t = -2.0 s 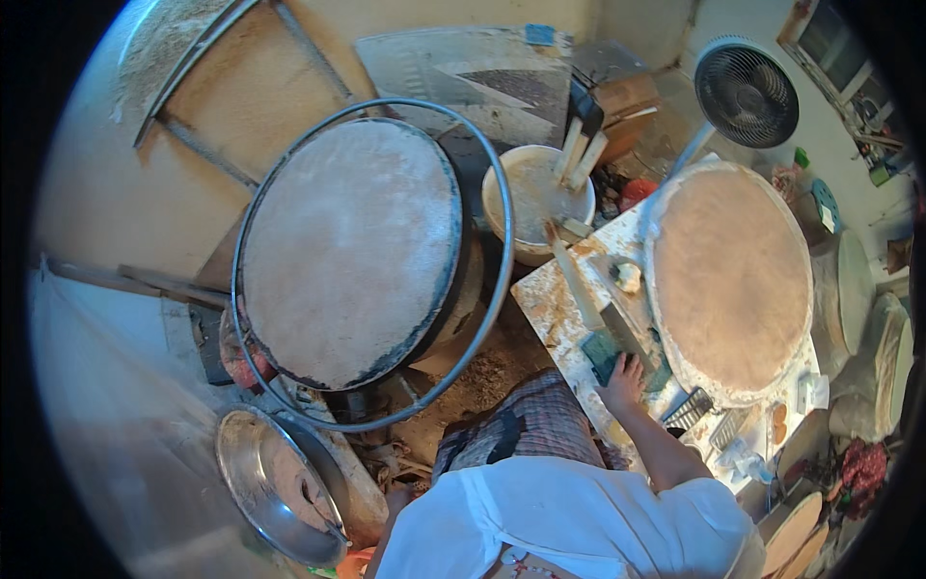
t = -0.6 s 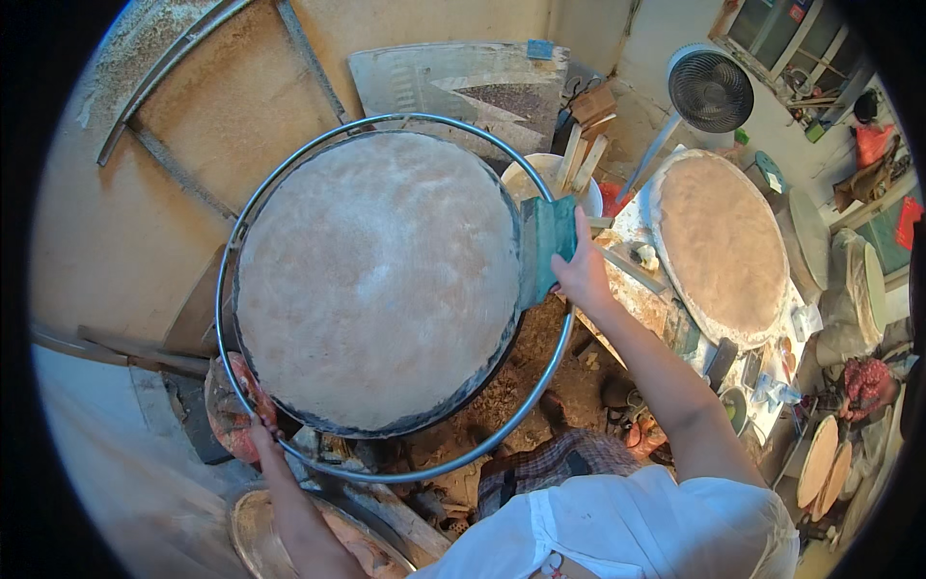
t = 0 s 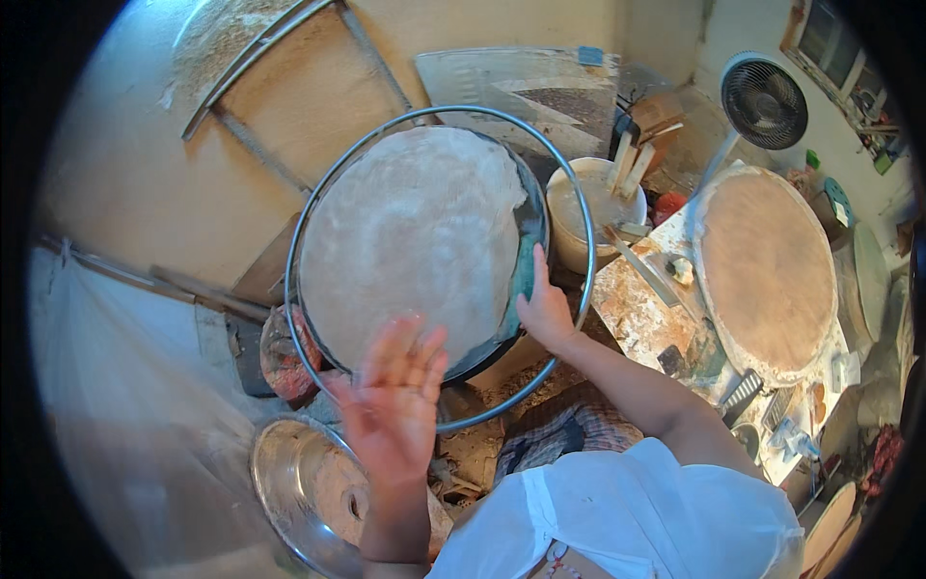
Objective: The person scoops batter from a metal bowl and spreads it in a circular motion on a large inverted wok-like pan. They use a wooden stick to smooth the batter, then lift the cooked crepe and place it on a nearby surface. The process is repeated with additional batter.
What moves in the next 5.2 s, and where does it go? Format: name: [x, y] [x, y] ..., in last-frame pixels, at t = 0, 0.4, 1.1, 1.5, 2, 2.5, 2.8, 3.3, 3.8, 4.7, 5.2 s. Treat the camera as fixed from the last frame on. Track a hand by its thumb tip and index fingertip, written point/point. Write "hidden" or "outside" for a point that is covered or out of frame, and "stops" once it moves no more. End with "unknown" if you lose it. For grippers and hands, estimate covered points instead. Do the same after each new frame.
green scraper: [522, 278] [521, 269] [515, 268] [470, 313] [461, 334] [426, 386] [458, 366] [627, 334] [674, 349] [683, 353] [688, 356]
large cooked crepe: [409, 249] [408, 259] [410, 256] [403, 254] [383, 265] [390, 273] [390, 264] [362, 210] [380, 212] [358, 278] [771, 168]
right hand: [524, 297]/[545, 246] [522, 290]/[542, 238] [509, 286]/[529, 234] [465, 316]/[486, 269] [456, 313]/[464, 287] [439, 361]/[438, 366] [473, 350]/[473, 343] [651, 355]/[643, 331] [674, 375]/[677, 352] [333, 211]/[342, 210] [833, 139]/[826, 139]

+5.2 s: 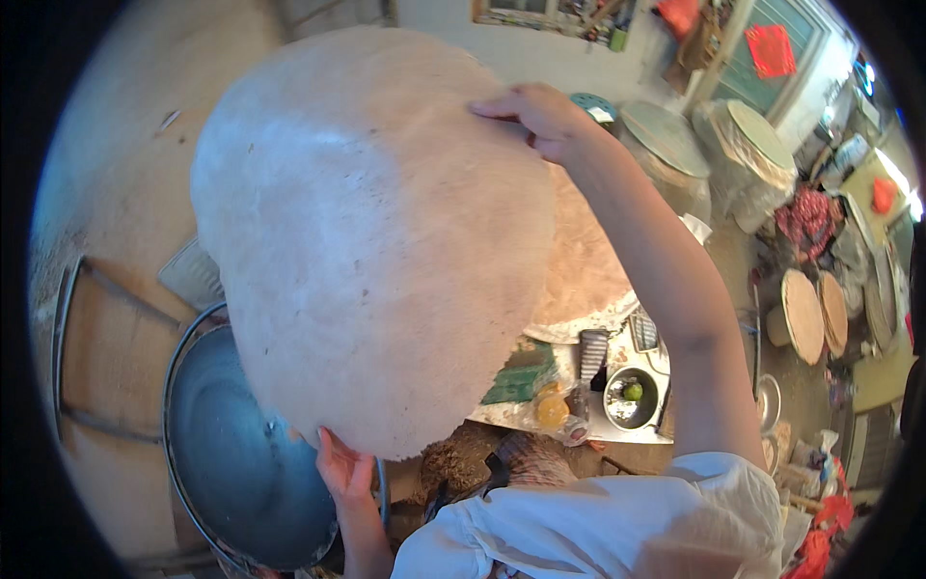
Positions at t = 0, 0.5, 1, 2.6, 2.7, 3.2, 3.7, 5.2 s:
large cooked crepe: [369, 239] [558, 201] [546, 230] hidden hidden [504, 294] stops
metal ladle: hidden hidden hidden outside outside outside outside [284, 562]
long wooden spreading stick: [410, 345] [410, 345] [410, 345] hidden hidden hidden hidden [336, 451]
left hand: [318, 432]/[324, 408] [474, 285]/[472, 281] [494, 320]/[488, 318] outside outside outside outside [330, 543]/[337, 549]
right hand: [470, 102]/[469, 106] [647, 243]/[641, 244] [643, 262]/[646, 266] [387, 325]/[383, 330] [390, 337]/[385, 342] [398, 371]/[401, 376] [396, 370]/[399, 373] [386, 468]/[407, 486]

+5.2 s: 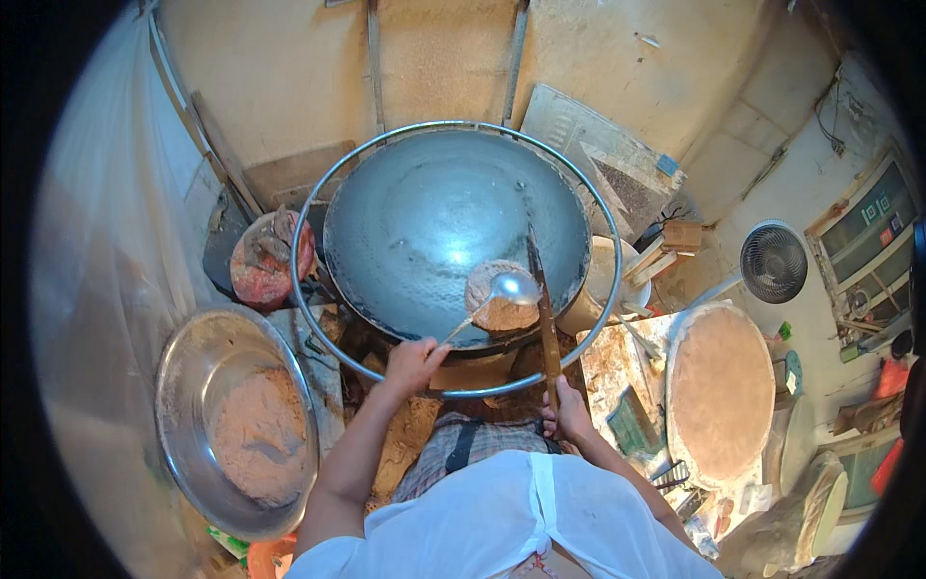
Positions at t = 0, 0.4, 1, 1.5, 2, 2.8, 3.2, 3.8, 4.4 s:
metal ladle: [479, 311] [271, 415] [289, 452] stops
long wooden spreading stick: [546, 318] [461, 315] [538, 278] [512, 302] [546, 274] [501, 285] [485, 316] [528, 270] [530, 266]
lump of thick batter: [501, 295] [503, 294] [544, 264] [550, 275] [562, 272] [547, 280] [555, 288] [548, 286] [549, 277]
left hand: [444, 347]/[429, 355] [278, 425]/[281, 428] [352, 349]/[357, 361] [323, 351]/[337, 360] [328, 336]/[332, 346] [316, 345]/[332, 353] [349, 348]/[343, 357] [340, 354]/[346, 360] [334, 358]/[346, 363]
right hand: [568, 370]/[550, 396] [504, 388]/[502, 403] [555, 342]/[553, 368] [550, 365]/[549, 377] [561, 338]/[560, 359] [539, 359]/[539, 364] [539, 377]/[542, 386] [536, 342]/[533, 363] [544, 351]/[545, 364]

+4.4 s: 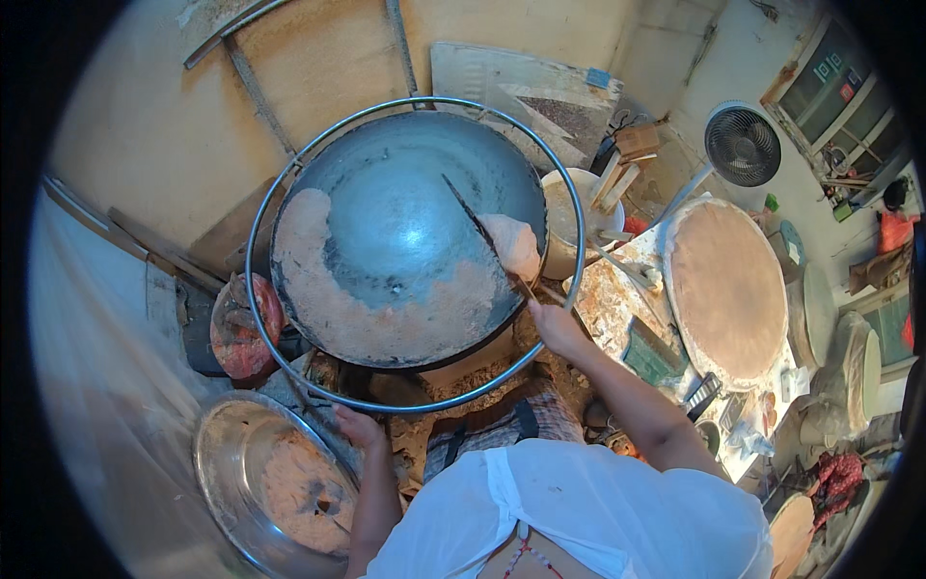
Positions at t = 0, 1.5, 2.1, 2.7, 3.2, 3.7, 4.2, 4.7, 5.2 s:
long wooden spreading stick: [489, 240] [480, 265] [492, 243] [489, 254] [483, 277] [489, 280] [486, 258] [488, 311] [524, 235]
lump of thick batter: [512, 246] [512, 257] [518, 251] [517, 262] [517, 260] [513, 274] [516, 261] [493, 275] [485, 256]
left hand: [338, 401]/[351, 399] [354, 390]/[362, 397] [340, 399]/[355, 399] [327, 402]/[344, 405] [307, 394]/[324, 391] [339, 391]/[346, 399] [339, 392]/[356, 396] [311, 381]/[330, 388] [310, 374]/[321, 383]
right hand: [533, 324]/[540, 334] [524, 338]/[531, 356] [537, 318]/[545, 340] [542, 326]/[553, 342] [516, 329]/[530, 349] [545, 340]/[559, 362] [527, 332]/[539, 353] [555, 343]/[569, 357] [540, 313]/[545, 320]

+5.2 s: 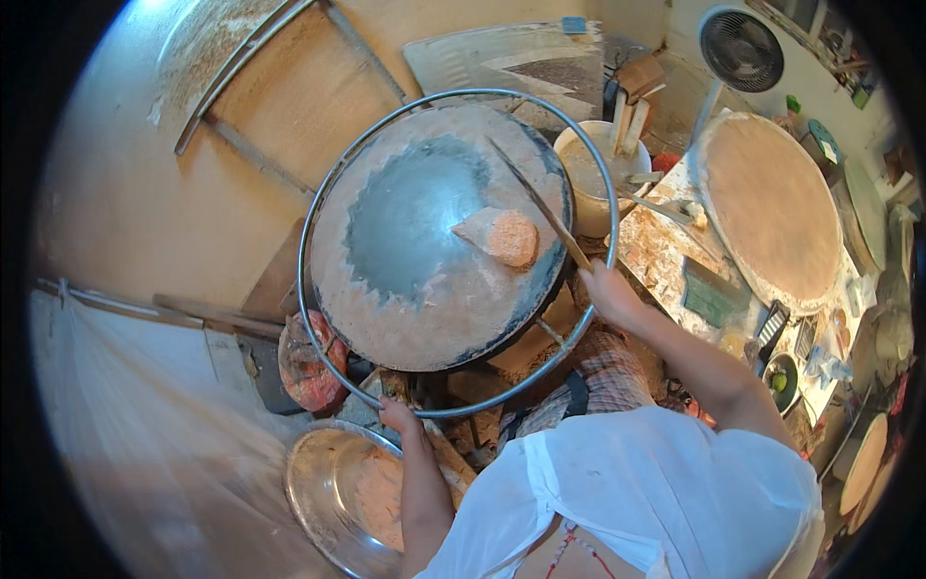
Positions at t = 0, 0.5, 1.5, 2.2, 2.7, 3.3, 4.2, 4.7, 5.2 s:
long wooden spreading stick: [540, 204] [509, 274] [508, 257] [527, 266] [479, 303] [500, 283] [480, 273] [501, 274] [487, 271]
lump of thick batter: [506, 237] [469, 262] [447, 278] [464, 274] [449, 286] [471, 275] [448, 269] [458, 254] [449, 259]
left hand: [377, 394]/[390, 400] [373, 393]/[390, 398] [456, 411]/[479, 413] [465, 404]/[487, 415] [513, 389]/[531, 406] [474, 381]/[505, 395] [496, 389]/[521, 411] [469, 392]/[507, 401] [441, 401]/[470, 401]
right hand: [577, 279]/[586, 284] [554, 344]/[568, 341] [548, 339]/[561, 332] [561, 342]/[574, 336] [526, 352]/[540, 348] [531, 356]/[544, 352] [537, 335]/[550, 332] [548, 346]/[562, 341] [551, 330]/[565, 324]

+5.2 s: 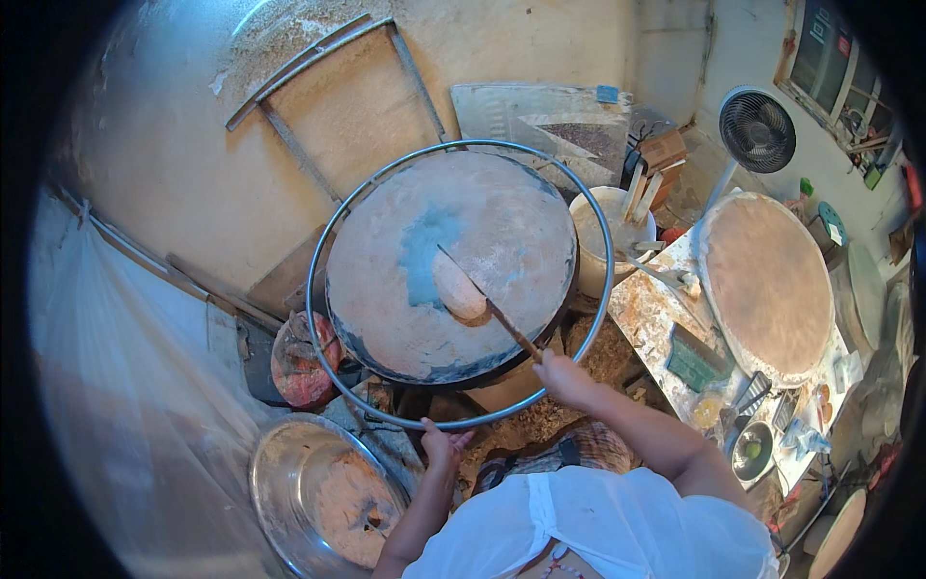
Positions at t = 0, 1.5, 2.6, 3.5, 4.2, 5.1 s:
metal ladle: hidden [378, 509] [303, 536] [378, 298] [318, 506] [365, 530]
long wooden spreading stick: [491, 304] [495, 262] [521, 288] [497, 295] [362, 438] [546, 249]
lump of thick batter: [459, 287] [457, 253] [453, 262] [444, 267] [284, 462] hidden
left hand: [423, 418]/[451, 423] [390, 469]/[390, 474] [323, 539]/[334, 545] [396, 332]/[407, 349] [324, 515]/[343, 521] [459, 403]/[466, 406]
right hand: [539, 368]/[553, 365] [549, 306]/[560, 304] [550, 346]/[562, 345] [547, 352]/[561, 349] [427, 452]/[430, 441] [596, 311]/[612, 323]

